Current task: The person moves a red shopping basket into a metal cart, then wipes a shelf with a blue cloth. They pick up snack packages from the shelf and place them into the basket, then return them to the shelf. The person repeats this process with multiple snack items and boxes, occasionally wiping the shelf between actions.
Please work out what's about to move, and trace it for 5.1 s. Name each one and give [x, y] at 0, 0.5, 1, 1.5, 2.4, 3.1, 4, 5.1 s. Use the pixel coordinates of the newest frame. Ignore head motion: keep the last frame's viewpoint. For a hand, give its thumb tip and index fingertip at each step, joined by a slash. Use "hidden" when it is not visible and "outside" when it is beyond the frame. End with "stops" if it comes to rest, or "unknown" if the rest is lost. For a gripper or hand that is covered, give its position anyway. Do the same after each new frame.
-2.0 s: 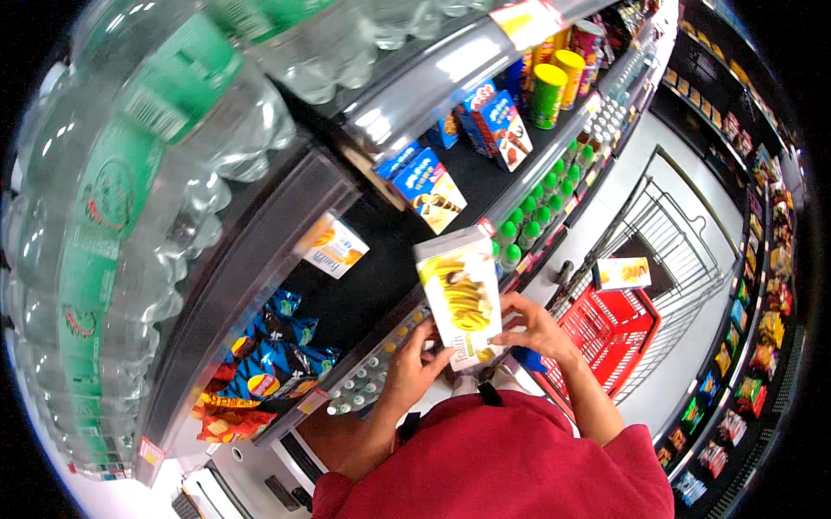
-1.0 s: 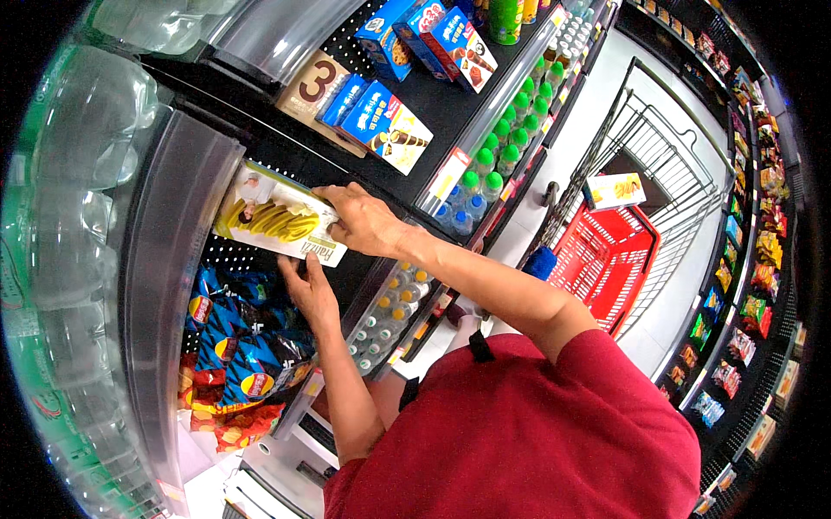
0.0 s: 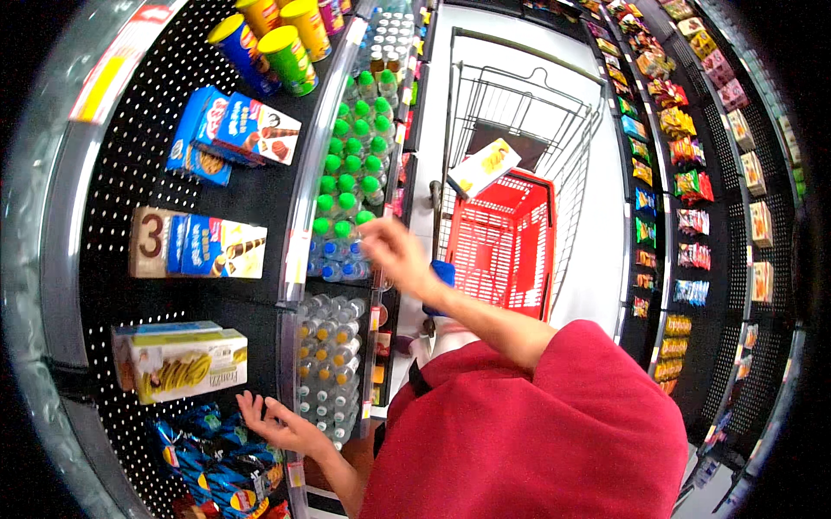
white and orange Franzzi cookie box: [484, 167] [486, 170] [487, 171] [388, 261] [220, 375] [208, 375] [210, 382] [210, 382]
blue and cream Oreo wafer roll box: [223, 248] [223, 248] [223, 248] [223, 248] [223, 248] [223, 248] [219, 255] [509, 266]
left hand: [266, 401]/[239, 396] [312, 376]/[288, 364] [337, 368]/[314, 353] [375, 361]/[337, 343] [251, 387]/[225, 386] [250, 386]/[222, 390] [247, 283]/[208, 283] [386, 315]/[375, 294]
right hand: [367, 246]/[362, 233] [473, 185]/[478, 196] [485, 189]/[483, 192] [429, 296]/[411, 266] [268, 353]/[233, 330] [262, 350]/[229, 331] [232, 248]/[212, 214] [515, 266]/[529, 256]

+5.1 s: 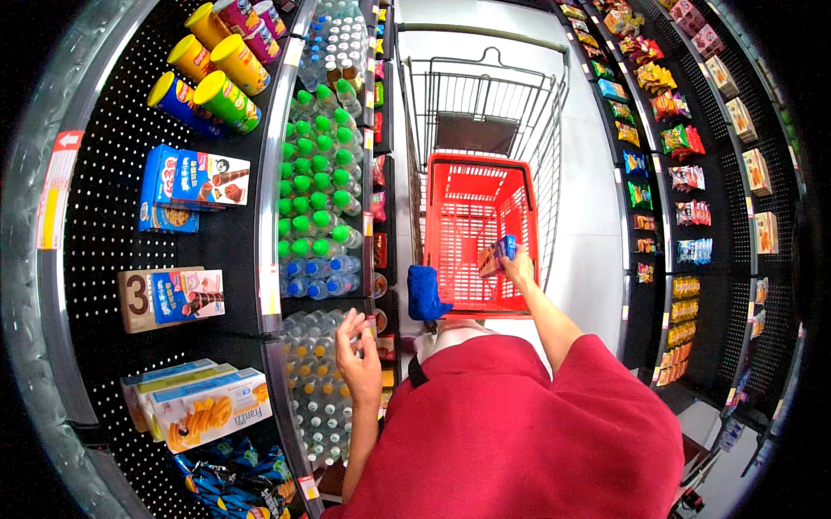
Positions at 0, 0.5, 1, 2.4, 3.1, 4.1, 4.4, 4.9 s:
blue and cream Oreo wafer roll box: [497, 256] [497, 271] [453, 196] stops
blue and pink Oreo wafer roll box: [188, 295] [188, 295] [188, 295] [188, 295] [188, 295] [188, 293] [199, 296] [252, 278]
metal shopping cart: [480, 149] [480, 149] [478, 141] [468, 104] [464, 100] [454, 98] [460, 94] [460, 94]
left hand: [365, 330]/[352, 311] [333, 329]/[315, 309] [278, 307]/[243, 291] [300, 318]/[253, 294] [302, 322]/[253, 296] [192, 297]/[157, 301] [194, 307]/[172, 307] [254, 303]/[228, 292]
right hand: [503, 256]/[517, 243] [493, 279]/[504, 277] [442, 325]/[443, 303] [445, 257]/[439, 251] [440, 264]/[437, 245] [447, 263]/[440, 233] [453, 236]/[449, 210] [357, 257]/[330, 189]

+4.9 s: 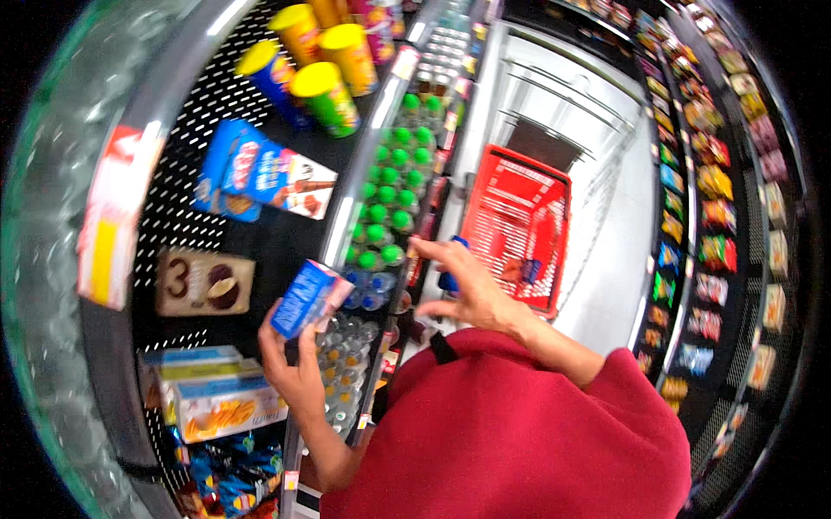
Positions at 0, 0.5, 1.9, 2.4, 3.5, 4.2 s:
blue and pink Oreo wafer roll box: [312, 300] [508, 255] [518, 271] stops
brown cookie box with a large 3: [205, 283] [205, 283] [212, 294] [231, 305] [526, 246] [494, 264]
left hand: [310, 328]/[284, 307] [418, 306]/[406, 263] [202, 308]/[174, 308] [243, 320]/[210, 321] [379, 289]/[365, 263] [376, 306]/[365, 286]
right hand: [423, 314]/[418, 244] [524, 261]/[538, 229] [522, 277]/[527, 273] [517, 270]/[522, 257] [528, 255]/[554, 230] [498, 268]/[523, 254]

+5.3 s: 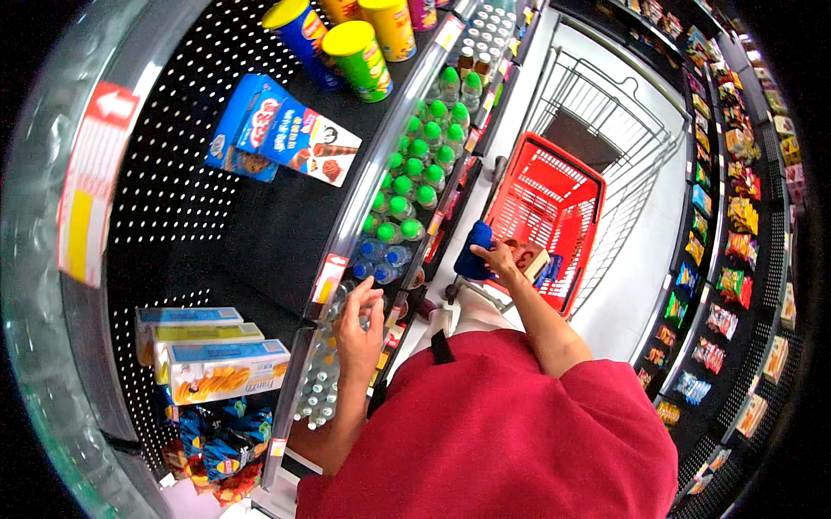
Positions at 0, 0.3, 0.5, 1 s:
blue cloth: [475, 252] [477, 250] [426, 240] [360, 215]
left hand: [379, 301]/[371, 278] [356, 309]/[346, 289] [328, 306]/[311, 286] [331, 299]/[302, 268]
right hand: [470, 246]/[480, 247] [471, 242]/[477, 236] [430, 238]/[433, 225] [362, 208]/[367, 199]

